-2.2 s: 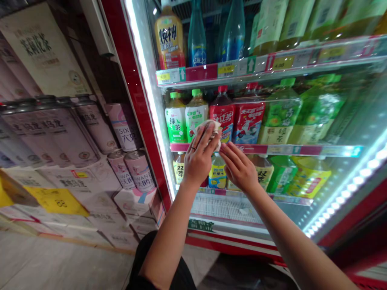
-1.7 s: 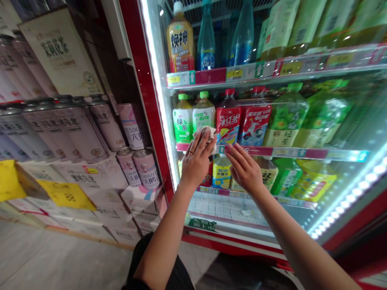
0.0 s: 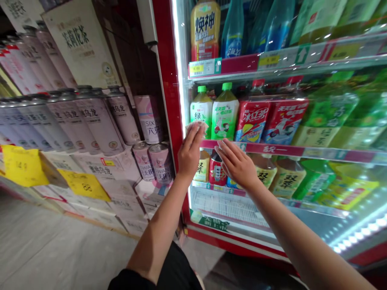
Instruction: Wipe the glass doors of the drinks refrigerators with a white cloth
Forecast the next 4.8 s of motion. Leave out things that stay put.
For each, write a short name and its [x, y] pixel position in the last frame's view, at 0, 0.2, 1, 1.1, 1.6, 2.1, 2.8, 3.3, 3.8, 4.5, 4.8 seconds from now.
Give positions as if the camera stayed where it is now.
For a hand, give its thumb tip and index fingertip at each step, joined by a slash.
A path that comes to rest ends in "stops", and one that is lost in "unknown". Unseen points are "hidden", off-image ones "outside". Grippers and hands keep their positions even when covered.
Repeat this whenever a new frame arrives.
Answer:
white cloth: [197, 130] [180, 126] [173, 123] [186, 123] [203, 126] [221, 126] [213, 124] [230, 126] [247, 134] [261, 124] [260, 136]
left hand: [194, 143]/[200, 128] [189, 138]/[190, 121] [178, 133]/[177, 115] [190, 134]/[192, 116] [202, 138]/[211, 121] [214, 139]/[228, 125] [208, 138]/[224, 123] [222, 140]/[242, 128] [234, 146]/[263, 135] [247, 141]/[279, 122] [245, 149]/[280, 138]
right hand: [221, 160]/[215, 149] [222, 159]/[214, 148] [222, 160]/[217, 149] [222, 159]/[217, 149] [228, 163]/[217, 155] [236, 164]/[227, 152] [242, 171]/[229, 159] [265, 166]/[265, 150] [265, 168]/[266, 154] [272, 173]/[260, 158] [305, 182]/[310, 167]

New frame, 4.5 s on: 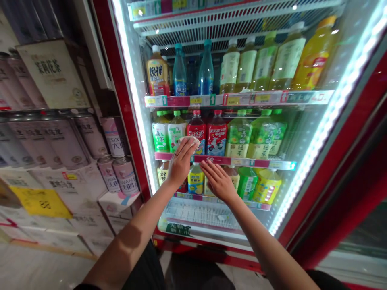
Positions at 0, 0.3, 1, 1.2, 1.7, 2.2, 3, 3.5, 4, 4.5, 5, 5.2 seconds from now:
white cloth: [191, 143] [193, 151] [211, 145] [212, 153] [223, 156] [228, 163] [234, 147] [236, 143] [240, 157] [251, 155] [258, 153] [259, 142]
left hand: [186, 155]/[197, 143] [186, 160]/[202, 153] [205, 156]/[218, 145] [205, 163]/[221, 154] [216, 165]/[231, 155] [221, 172]/[237, 163] [229, 159]/[244, 145] [229, 156]/[244, 142] [233, 167]/[250, 157] [242, 165]/[265, 157] [248, 165]/[271, 158] [249, 156]/[271, 143]
right hand: [209, 178]/[198, 167] [226, 184]/[219, 173] [234, 181]/[230, 166] [233, 181]/[230, 166] [241, 183]/[238, 169] [248, 183]/[247, 169] [259, 185]/[257, 169] [260, 186]/[260, 170] [263, 187]/[263, 172] [278, 186]/[281, 170] [277, 191]/[280, 175] [277, 192]/[279, 178]

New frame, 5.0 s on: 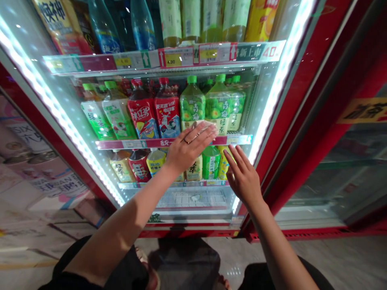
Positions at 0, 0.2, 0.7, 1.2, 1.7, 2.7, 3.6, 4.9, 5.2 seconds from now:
white cloth: [207, 129] [205, 114] [207, 111] [215, 115] [228, 133] [242, 140] [269, 119] [274, 134] [276, 126]
left hand: [199, 144]/[219, 132] [198, 133]/[217, 114] [200, 133]/[220, 110] [208, 136]/[228, 112] [218, 150]/[239, 133] [230, 155]/[254, 143] [254, 139]/[284, 122] [260, 149]/[283, 138] [262, 145]/[289, 131]
right hand: [232, 168]/[228, 151] [232, 169]/[228, 154] [235, 168]/[230, 151] [237, 169]/[232, 153] [243, 170]/[236, 154] [251, 171]/[243, 154] [258, 170]/[253, 153] [272, 171]/[263, 155] [276, 171]/[270, 156]

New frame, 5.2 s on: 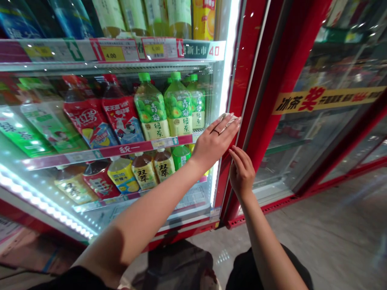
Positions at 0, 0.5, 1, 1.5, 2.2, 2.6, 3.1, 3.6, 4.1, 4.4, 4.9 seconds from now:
white cloth: [230, 121] [232, 126] [223, 129] [217, 129] [213, 131] [200, 136] [195, 138] [193, 138] [193, 139] [192, 133] [186, 134]
left hand: [222, 140]/[240, 124] [222, 144]/[240, 129] [215, 147]/[233, 131] [208, 147]/[226, 132] [206, 148]/[222, 132] [194, 153]/[209, 136] [191, 154]/[204, 139] [190, 154]/[202, 139] [189, 156]/[201, 140] [188, 150]/[200, 133] [182, 152]/[196, 134]
right hand: [236, 161]/[229, 149] [235, 161]/[229, 149] [235, 162]/[228, 149] [228, 165]/[220, 150] [223, 166]/[214, 152] [220, 167]/[211, 153] [216, 168]/[206, 154] [215, 168]/[204, 155] stops

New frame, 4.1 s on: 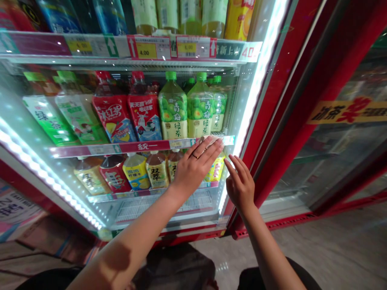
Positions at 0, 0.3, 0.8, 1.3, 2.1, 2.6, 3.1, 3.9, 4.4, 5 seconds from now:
white cloth: [214, 143] [215, 136] [209, 137] [203, 140] [214, 138] [208, 141] [199, 139] [190, 154] [188, 148] [179, 150]
left hand: [208, 159]/[224, 145] [208, 154]/[224, 137] [201, 155]/[220, 138] [197, 157]/[214, 141] [208, 156]/[224, 139] [202, 158]/[217, 142] [194, 155]/[208, 139] [186, 168]/[198, 156] [184, 162]/[197, 149] [174, 165]/[188, 151]
right hand: [233, 174]/[226, 160] [232, 175]/[225, 161] [231, 175]/[225, 161] [224, 176]/[219, 161] [220, 173]/[216, 159] [219, 174]/[214, 159] [215, 175]/[207, 160] [211, 175]/[204, 161] [207, 176]/[198, 163] [201, 176]/[193, 163]

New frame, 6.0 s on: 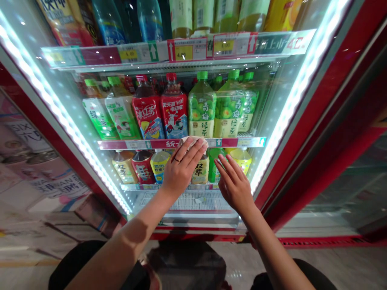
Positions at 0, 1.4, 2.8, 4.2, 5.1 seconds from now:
right hand: [223, 177]/[217, 163] [217, 178]/[210, 165] [216, 180]/[206, 166] stops

